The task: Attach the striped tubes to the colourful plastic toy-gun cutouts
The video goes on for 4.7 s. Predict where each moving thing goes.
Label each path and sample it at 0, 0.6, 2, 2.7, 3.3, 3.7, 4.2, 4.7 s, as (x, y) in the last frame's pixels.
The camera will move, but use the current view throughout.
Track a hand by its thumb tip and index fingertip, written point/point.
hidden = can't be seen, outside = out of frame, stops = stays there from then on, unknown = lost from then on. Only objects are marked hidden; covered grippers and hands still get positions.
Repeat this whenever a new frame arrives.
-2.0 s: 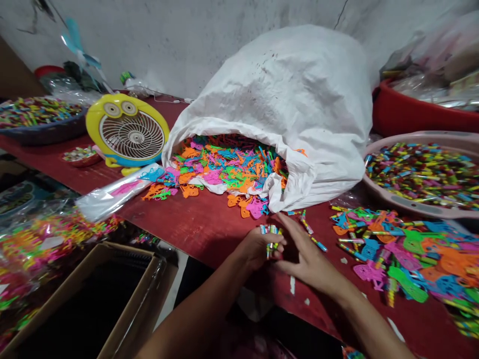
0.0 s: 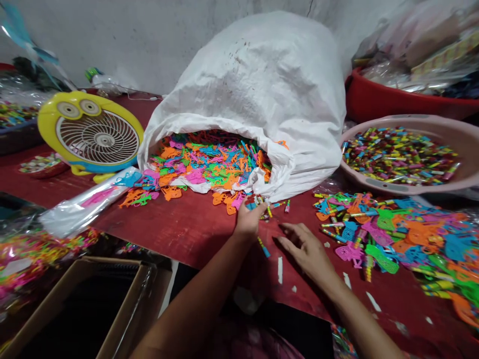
bundle of striped tubes: (258, 204) (251, 208) (250, 213) (247, 214) (256, 221) (252, 221) (251, 225) (255, 222)
striped tube with blue tip: (263, 247) (259, 250) (263, 225) hidden hidden hidden hidden hidden
striped tube with blue tip: (278, 204) (278, 204) (278, 204) (278, 204) (278, 204) (278, 204) (276, 203) (273, 216)
left hand: (272, 202)/(262, 200) (265, 205)/(258, 200) (261, 210)/(254, 203) (258, 212)/(251, 203) (272, 221)/(265, 216) (268, 218)/(264, 220) (266, 222)/(260, 212) (269, 216)/(265, 216)
right hand: (280, 238)/(280, 230) (269, 250)/(266, 251) (265, 231)/(274, 217) (275, 230)/(274, 234) (272, 227)/(270, 222) (264, 231)/(260, 223) (286, 210)/(274, 205) (271, 222)/(267, 216)

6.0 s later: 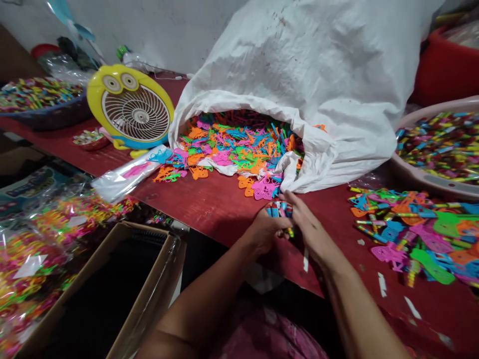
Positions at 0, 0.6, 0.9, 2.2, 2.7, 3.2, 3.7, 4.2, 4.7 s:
bundle of striped tubes: (279, 212) (252, 216) (242, 203) (286, 211) (293, 217) (292, 221) (301, 231) (287, 218) (258, 205)
pink toy-gun cutout: (264, 188) (264, 188) (263, 186) (311, 228) (334, 222) (325, 225) (323, 219) (338, 220) hidden
left hand: (298, 221)/(293, 215) (271, 228)/(268, 217) (255, 205)/(249, 196) (309, 222)/(297, 207) (311, 228)/(301, 210) (303, 228)/(301, 213) (305, 239)/(314, 224) (301, 222)/(293, 212) (273, 204)/(261, 207)
right hand: (290, 210)/(288, 190) (266, 240)/(253, 204) (271, 189)/(263, 176) (321, 228)/(310, 214) (325, 228)/(323, 227) (316, 232)/(318, 236) (318, 225)/(322, 236) (336, 218)/(335, 227) unknown

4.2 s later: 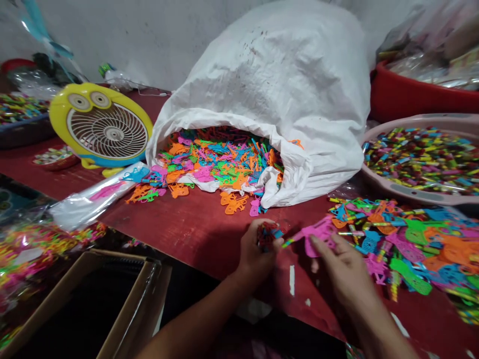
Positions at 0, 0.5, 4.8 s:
bundle of striped tubes: (267, 236) (237, 224) hidden
left hand: (281, 241)/(273, 229) (252, 223)/(241, 226) unknown

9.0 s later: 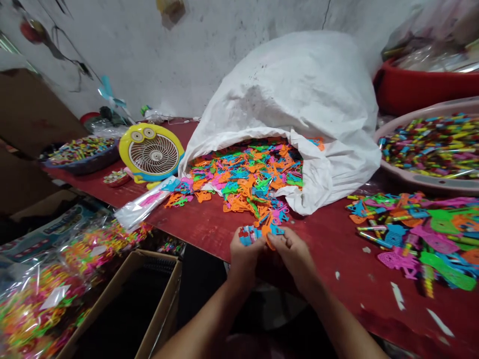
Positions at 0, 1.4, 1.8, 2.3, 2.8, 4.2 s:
bundle of striped tubes: (250, 235) (296, 240) (299, 245) (304, 254) (305, 255) (259, 233)
orange and blue toy-gun cutouts: (271, 232) (335, 237) (331, 236) (337, 243) (341, 241) (477, 224)
left hand: (267, 237)/(255, 234) (315, 245)/(305, 239) (313, 251)/(308, 243) (315, 256)/(313, 249) (319, 261)/(313, 250) (276, 232)/(267, 236)
right hand: (270, 234)/(271, 234) (324, 244)/(325, 251) (322, 241)/(324, 257) (324, 247)/(325, 262) (330, 248)/(329, 266) (432, 217)/(436, 212)

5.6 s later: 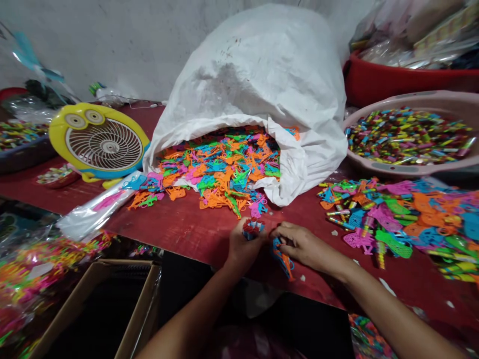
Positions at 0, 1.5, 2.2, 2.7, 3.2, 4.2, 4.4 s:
bundle of striped tubes: (253, 229) (268, 234) (270, 239) (272, 247) (252, 228) (248, 227) (265, 226)
blue and orange toy-gun cutouts: (283, 256) (290, 238) (299, 237) (298, 234) (397, 190) hidden hidden
pink and blue toy-gun cutouts: (258, 206) (258, 206) (258, 206) (258, 206) (258, 206) (270, 227) (280, 228)
left hand: (268, 230)/(257, 234) (287, 245)/(277, 236) (287, 245)/(276, 242) (287, 250)/(285, 245) (271, 231)/(264, 226) (264, 229)/(256, 226) (277, 235)/(270, 231)
right hand: (281, 244)/(270, 242) (295, 246)/(292, 248) (301, 246)/(302, 248) (300, 244)/(305, 257) (399, 188)/(404, 198) (277, 234)/(280, 237) (281, 239)/(286, 236)

